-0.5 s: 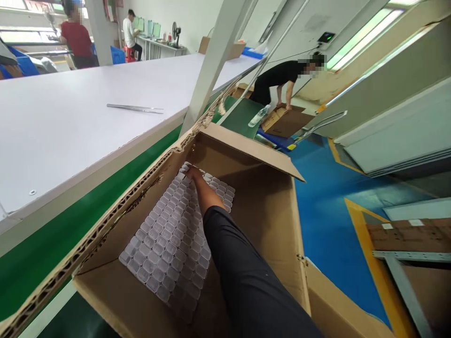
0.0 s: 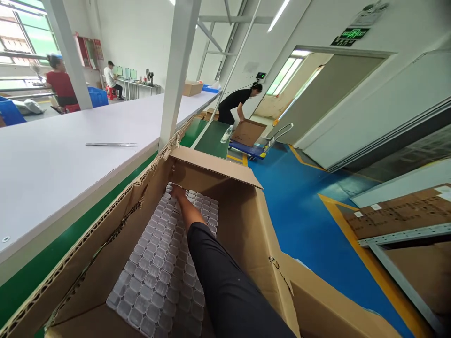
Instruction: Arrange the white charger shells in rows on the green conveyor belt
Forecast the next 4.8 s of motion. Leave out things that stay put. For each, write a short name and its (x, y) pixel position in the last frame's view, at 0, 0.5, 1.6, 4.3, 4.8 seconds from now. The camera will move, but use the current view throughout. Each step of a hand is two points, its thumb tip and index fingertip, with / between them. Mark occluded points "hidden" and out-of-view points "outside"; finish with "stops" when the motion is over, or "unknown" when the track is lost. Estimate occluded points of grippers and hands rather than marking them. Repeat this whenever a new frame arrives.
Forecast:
open cardboard box: (176, 253) (182, 269) outside (188, 247) (215, 245)

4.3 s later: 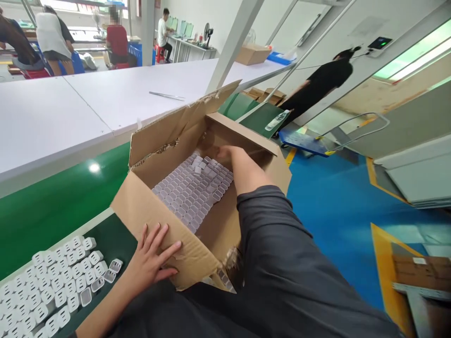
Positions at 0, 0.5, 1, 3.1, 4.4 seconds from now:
open cardboard box: (201, 188) (222, 197) (215, 198) (205, 182) (205, 182)
bunch of white charger shells: hidden hidden (199, 151) outside hidden
left hand: (177, 267)/(180, 242) (174, 256)/(183, 255) (173, 254)/(182, 246) (78, 336)/(72, 336) (79, 284)/(75, 263)

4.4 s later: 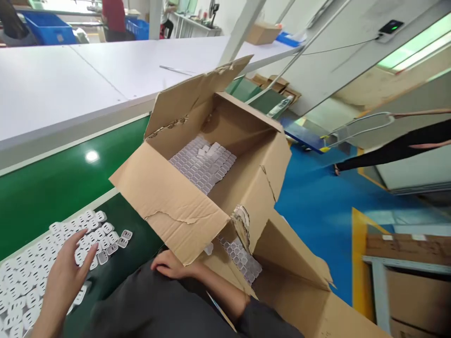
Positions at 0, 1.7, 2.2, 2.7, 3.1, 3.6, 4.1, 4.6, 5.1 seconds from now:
bunch of white charger shells: hidden (207, 142) (185, 194) (125, 254) (125, 278) (95, 291) (90, 287) stops
right hand: (160, 271)/(151, 276) (197, 132)/(199, 130) (193, 191)/(171, 181) (133, 289)/(122, 252) (127, 289)/(116, 274) (102, 294)/(91, 289) (114, 284)/(107, 274) (259, 227)/(231, 209) unknown

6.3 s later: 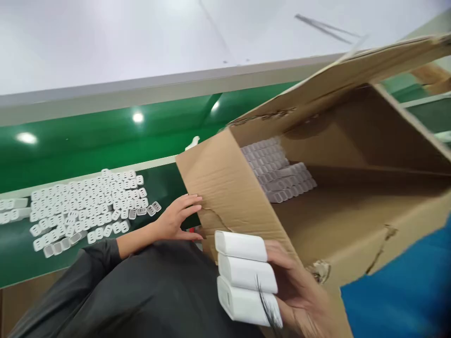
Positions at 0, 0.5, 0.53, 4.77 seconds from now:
bunch of white charger shells: (245, 279) (142, 238) (144, 237) (136, 229)
left hand: (200, 240)/(201, 205) (144, 251)/(133, 224) (146, 250)/(137, 225) (140, 313)/(141, 299)
right hand: (259, 287)/(253, 256) (145, 234)/(140, 231) (145, 234)/(140, 232) (98, 317)/(101, 301)

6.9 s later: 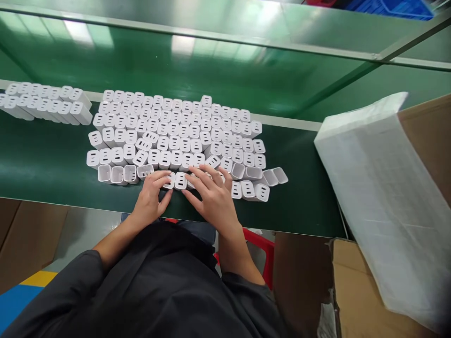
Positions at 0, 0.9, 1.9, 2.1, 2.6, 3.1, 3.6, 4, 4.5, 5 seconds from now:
white charger shell: (169, 179) (163, 188) (176, 184) stops
white charger shell: (181, 180) (170, 198) stops
white charger shell: (104, 173) (104, 173) (104, 173) (104, 173) (108, 176) (107, 176) (97, 211) (96, 200) (103, 202) (105, 201)
white charger shell: (117, 174) (117, 174) (117, 174) (117, 174) (120, 175) (117, 179) (106, 202) (111, 198) (114, 200) (113, 192)
white charger shell: (130, 173) (130, 173) (130, 173) (130, 173) (130, 173) (131, 176) (117, 228) (125, 210) (130, 199) (128, 196)
left hand: (171, 190)/(172, 181) (169, 204)/(165, 178) (159, 199)/(173, 181) (128, 187)/(129, 179) (131, 183)/(124, 177) (121, 187)/(119, 187) (110, 193)/(102, 201) (120, 189)/(111, 196) (123, 183)/(118, 189) (130, 182)/(126, 177)
right hand: (184, 187)/(185, 177) (188, 202)/(192, 190) (185, 198)/(181, 189) (168, 188)/(162, 180) (145, 181)/(144, 183) (131, 183)/(132, 182) (119, 217)/(115, 213) (116, 225)/(121, 196) (123, 208)/(118, 193) (116, 198)/(124, 182)

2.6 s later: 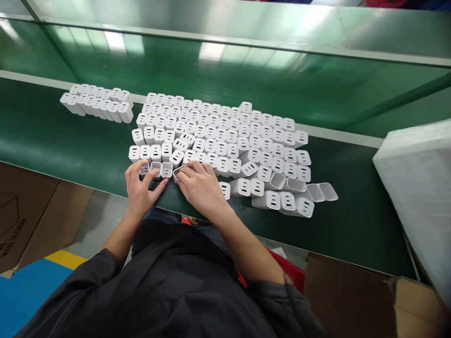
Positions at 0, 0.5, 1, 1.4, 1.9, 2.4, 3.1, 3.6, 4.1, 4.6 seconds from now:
white charger shell: (144, 169) (143, 169) (133, 200) (132, 190) (136, 192) (138, 192) (138, 176) (139, 181) stops
white charger shell: (156, 169) (153, 173) (144, 192) (146, 190) (148, 192) (150, 184) (152, 177) stops
white charger shell: (167, 170) (167, 171) (153, 218) (160, 202) (162, 193) (160, 191) (162, 191) (163, 189) (168, 179) (165, 179)
left hand: (165, 178)/(160, 172) (155, 181)/(154, 181) (147, 185)/(139, 191) (155, 183)/(145, 188) (156, 178)/(150, 183) (166, 177)/(158, 173) (149, 189)/(149, 161) (151, 190)/(148, 163) (152, 187)/(148, 164) (162, 192)/(161, 167)
right hand: (180, 178)/(178, 180) (167, 178)/(166, 178) (157, 207)/(151, 204) (150, 215)/(158, 188) (155, 201)/(153, 186) (149, 191)/(156, 176) (152, 199)/(155, 175) (158, 195)/(159, 173) (161, 191)/(166, 168) (169, 195)/(167, 172)

